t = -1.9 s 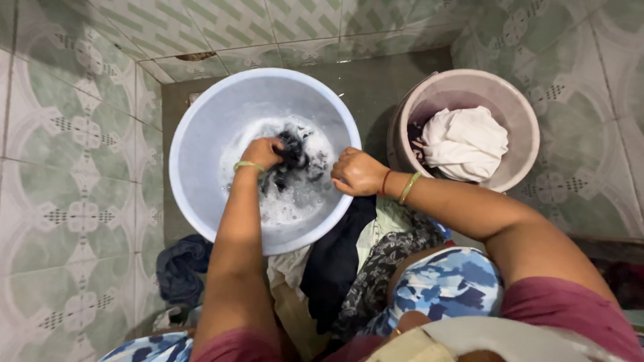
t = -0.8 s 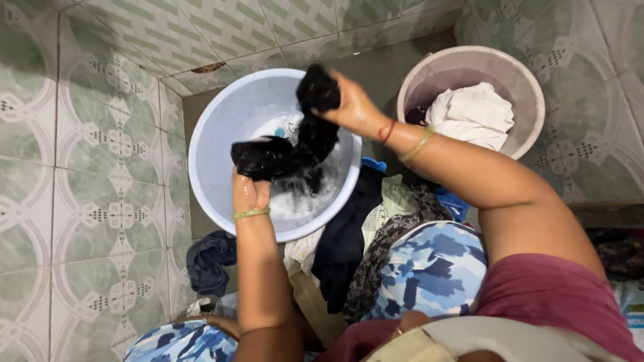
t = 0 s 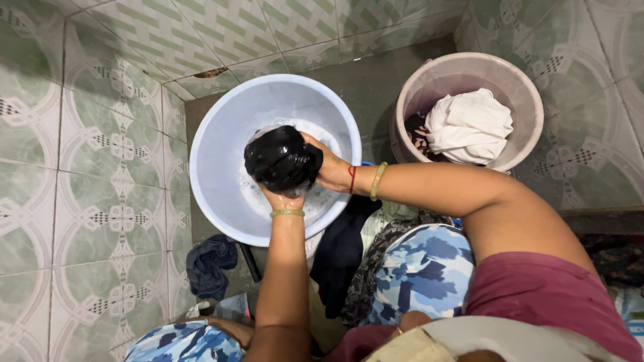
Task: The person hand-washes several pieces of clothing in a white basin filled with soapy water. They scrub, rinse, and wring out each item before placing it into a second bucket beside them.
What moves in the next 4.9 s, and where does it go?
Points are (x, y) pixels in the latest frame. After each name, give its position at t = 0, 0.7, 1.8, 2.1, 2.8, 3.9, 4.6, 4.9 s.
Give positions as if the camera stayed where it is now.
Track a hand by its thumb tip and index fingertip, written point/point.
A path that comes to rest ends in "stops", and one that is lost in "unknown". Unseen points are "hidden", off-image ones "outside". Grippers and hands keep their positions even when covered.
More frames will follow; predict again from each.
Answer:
small black garment: (282, 160) (314, 152) (464, 44) (445, 115) stops
teal and white patterned cloth: (290, 155) (290, 155) (290, 155) (290, 155) (302, 156) (297, 156) (312, 162) (320, 159)
left hand: (255, 160)/(264, 142) (310, 159)/(283, 144) (278, 144)/(283, 145) (319, 174)/(293, 161) (279, 155)/(284, 150) (273, 150)/(281, 138) (290, 156)/(309, 146) (298, 150)/(311, 143)
right hand: (298, 147)/(286, 133) (320, 121)/(303, 135) (528, 2)/(465, 5) (452, 90)/(457, 79) (394, 125)/(387, 83) (330, 161)/(314, 139) (308, 158)/(307, 147) (308, 154)/(310, 136)

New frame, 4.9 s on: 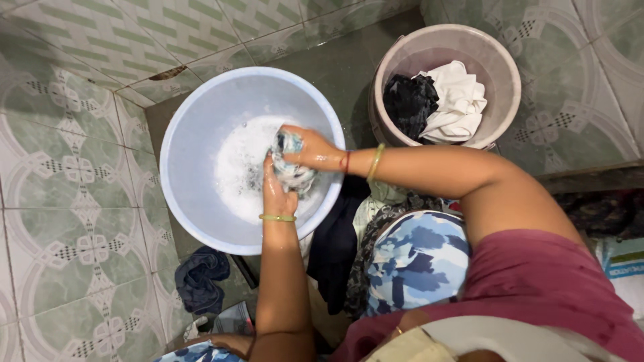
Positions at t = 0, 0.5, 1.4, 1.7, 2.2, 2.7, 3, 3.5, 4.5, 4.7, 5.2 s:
teal and white patterned cloth: (291, 161) (455, 54) (460, 109) stops
dark navy trousers: (335, 246) (335, 246) (353, 251) (351, 250) (309, 257) (274, 261) (290, 286) (325, 246) (199, 156) (206, 173) (254, 152)
left hand: (269, 152)/(282, 143) (283, 163)/(292, 156) (344, 215)/(338, 204) (283, 224)/(288, 203) (228, 271)/(236, 238) (164, 283)/(171, 245) (243, 265)/(241, 230) (390, 245)/(301, 208) (70, 165)/(72, 127) (205, 157)/(177, 134) (301, 194)/(286, 155)
right hand: (279, 156)/(279, 136) (470, 30)/(478, 19) (381, 204)/(375, 187) (374, 199)/(354, 182) (366, 213)/(339, 150) (328, 190)/(325, 190) (312, 276)/(304, 229) (400, 130)/(350, 112) (310, 162)/(310, 144) (320, 197)/(308, 171) (320, 197)/(320, 185)

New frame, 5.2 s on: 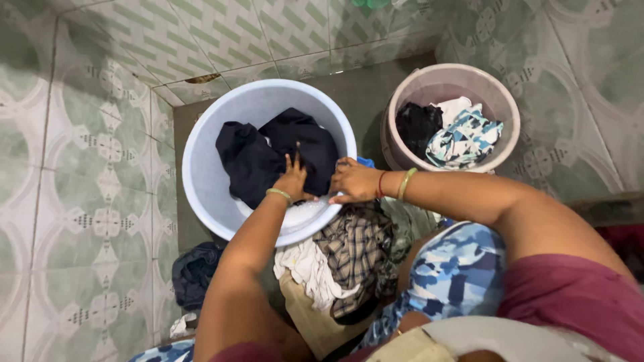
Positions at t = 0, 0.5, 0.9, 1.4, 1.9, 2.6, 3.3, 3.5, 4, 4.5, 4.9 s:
dark navy trousers: (277, 156) (285, 165) (290, 168) (284, 180) (297, 177) (282, 170) (279, 185) (257, 179) (273, 184) (277, 149) (284, 166)
left hand: (313, 201)/(304, 164) (323, 202)/(315, 193) (276, 140)/(246, 137) (322, 203)/(313, 176) (291, 159)/(287, 150) (311, 182)/(286, 154) (267, 178)/(259, 176) (240, 165)/(237, 154) (252, 175)/(245, 151) (296, 212)/(275, 179) (256, 184)/(265, 185)
right hand: (334, 204)/(335, 194) (333, 207)/(335, 195) (334, 204)/(341, 195) (335, 203)/(338, 194) (338, 203)/(340, 196) (336, 201)/(341, 194) (329, 202)/(328, 188) (305, 202)/(299, 152) (274, 157)/(269, 149) (266, 112)/(252, 90) (301, 126)/(291, 114)

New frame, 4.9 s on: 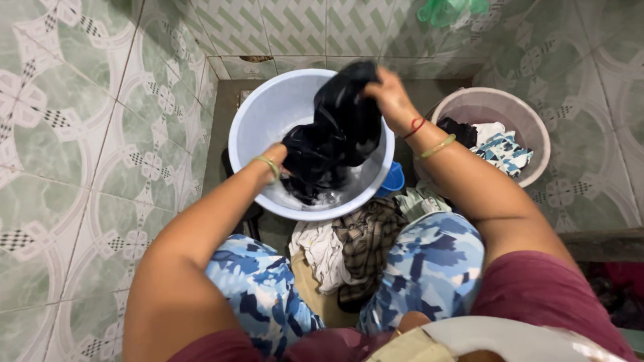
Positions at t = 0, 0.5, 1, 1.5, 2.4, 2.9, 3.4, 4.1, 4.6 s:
dark navy trousers: (332, 131) (326, 129) (319, 77) (309, 96) (326, 107) (324, 111) (324, 114) (325, 112) (510, 84)
left hand: (298, 145)/(304, 148) (316, 127)/(324, 99) (273, 82)/(276, 71) (269, 85)/(299, 81) (293, 91)/(313, 91) (300, 98)/(301, 93) (290, 89)/(317, 90) (278, 91)/(304, 91) (252, 111)/(262, 115)
right hand: (365, 92)/(357, 80) (340, 172)/(328, 128) (353, 75)/(343, 71) (329, 103)/(314, 105) (342, 107)/(319, 118) (350, 92)/(326, 97) (346, 101)/(335, 103) (357, 94)/(343, 97) (546, 63)/(542, 61)

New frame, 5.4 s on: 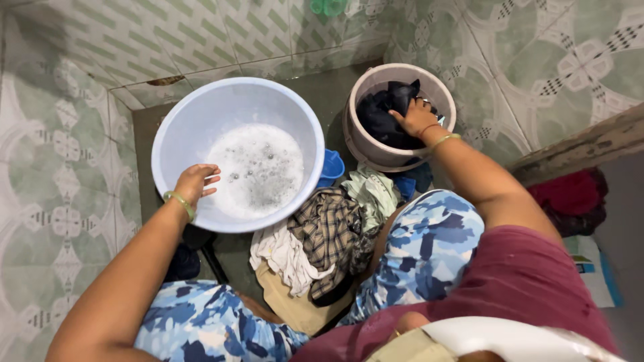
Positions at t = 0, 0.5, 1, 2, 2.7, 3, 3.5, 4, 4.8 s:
brown plaid garment: (330, 234) (330, 234) (320, 245) (233, 180) (213, 278) (213, 278) (236, 215) (242, 212) (226, 222)
bluish-white plastic basin: (238, 155) (238, 155) (238, 155) (238, 155) (250, 167) (257, 195) (262, 203) stops
left hand: (211, 170)/(215, 169) (199, 174)/(201, 172) (208, 209)/(206, 205) (175, 184)/(197, 184) (202, 211)/(193, 198) (206, 214)/(198, 200) (210, 212)/(205, 199) stops
right hand: (390, 114)/(412, 100) (350, 191)/(343, 166) (322, 241)/(316, 223) (273, 138)/(278, 116) (274, 226)/(274, 224) (275, 280)/(274, 267) (270, 246)/(256, 215) (272, 253)/(266, 239) (259, 242)/(253, 200)

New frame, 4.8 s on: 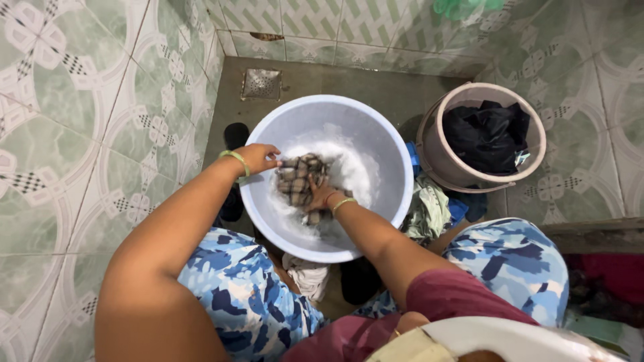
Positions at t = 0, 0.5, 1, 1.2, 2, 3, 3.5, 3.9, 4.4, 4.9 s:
brown plaid garment: (307, 183) (310, 183) (305, 178) (303, 178) (338, 185) (354, 187) (356, 182) (334, 157) (361, 215) (339, 204)
left hand: (279, 165)/(277, 153) (279, 164)/(278, 153) (280, 165)/(279, 155) (278, 165)/(277, 156) (304, 174)/(301, 129) (316, 147)/(335, 118) (292, 127)/(329, 136) (297, 121)/(304, 113) (347, 182)/(338, 158) (308, 136)/(323, 144)
right hand: (304, 214)/(311, 173) (322, 163)/(314, 156) (303, 208)/(307, 173) (317, 205)/(312, 185) (337, 142)/(342, 115) (356, 142)/(352, 123) (375, 154)/(361, 129) (364, 139)/(356, 120) (355, 141)/(333, 141) (344, 149)/(328, 147)

